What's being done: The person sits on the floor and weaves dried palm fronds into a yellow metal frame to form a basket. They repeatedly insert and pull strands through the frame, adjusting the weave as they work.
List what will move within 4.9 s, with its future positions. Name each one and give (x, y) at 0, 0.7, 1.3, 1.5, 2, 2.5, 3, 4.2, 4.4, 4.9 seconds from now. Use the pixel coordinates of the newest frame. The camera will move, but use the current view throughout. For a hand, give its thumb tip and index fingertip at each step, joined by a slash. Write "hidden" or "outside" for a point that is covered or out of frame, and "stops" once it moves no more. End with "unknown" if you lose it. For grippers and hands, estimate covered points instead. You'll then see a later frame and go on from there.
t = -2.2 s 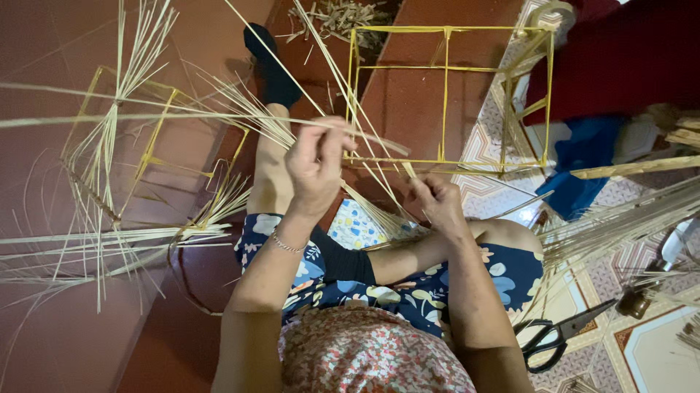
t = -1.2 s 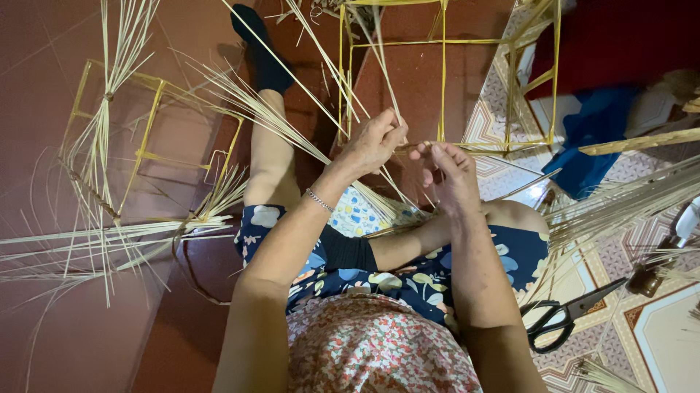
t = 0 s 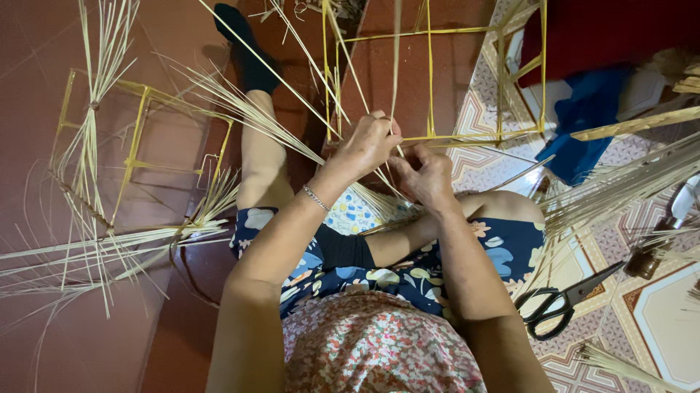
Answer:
long pale palm strand: (395, 71) (379, 56) (427, 53) (375, 51) (384, 52) (375, 52) (386, 48) (376, 46) (389, 47) (432, 56)
thin tan binding strip: (402, 155) (394, 153) (392, 148) (403, 150) (402, 143) (408, 143) (417, 142) stops
right hand: (393, 160)/(404, 155) (388, 159)/(393, 152) (386, 157)/(391, 154) (403, 156)/(405, 148) (404, 158)/(402, 145) (418, 146)/(417, 140) (427, 122)/(439, 113) (426, 137)/(433, 141) (424, 122)/(440, 133) (424, 149)/(426, 146)

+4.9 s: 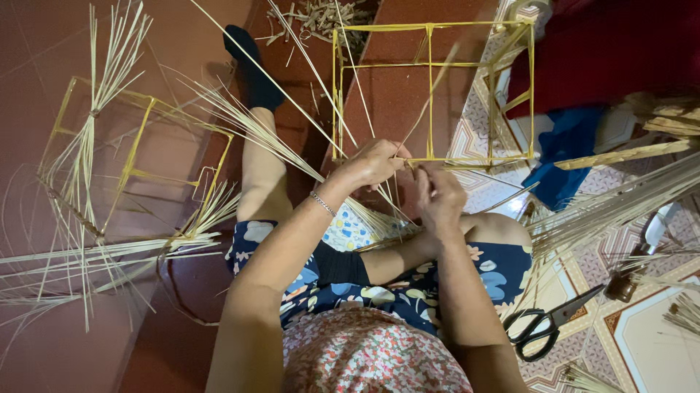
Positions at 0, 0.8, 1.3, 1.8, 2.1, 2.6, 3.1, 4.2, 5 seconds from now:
long pale palm strand: (434, 85) (351, 77) stops
bundle of pale palm strands: (297, 162) (297, 162) (287, 149) (292, 150) (293, 148) (288, 152) (281, 150) (286, 144) (286, 151)
left hand: (403, 161)/(406, 163) (290, 161)/(292, 162) (309, 162)/(312, 164) (308, 165)/(308, 160) (306, 156)/(307, 157) (299, 152)/(292, 149) (270, 137)/(263, 135) (299, 145)/(298, 142) (299, 159)/(301, 162)

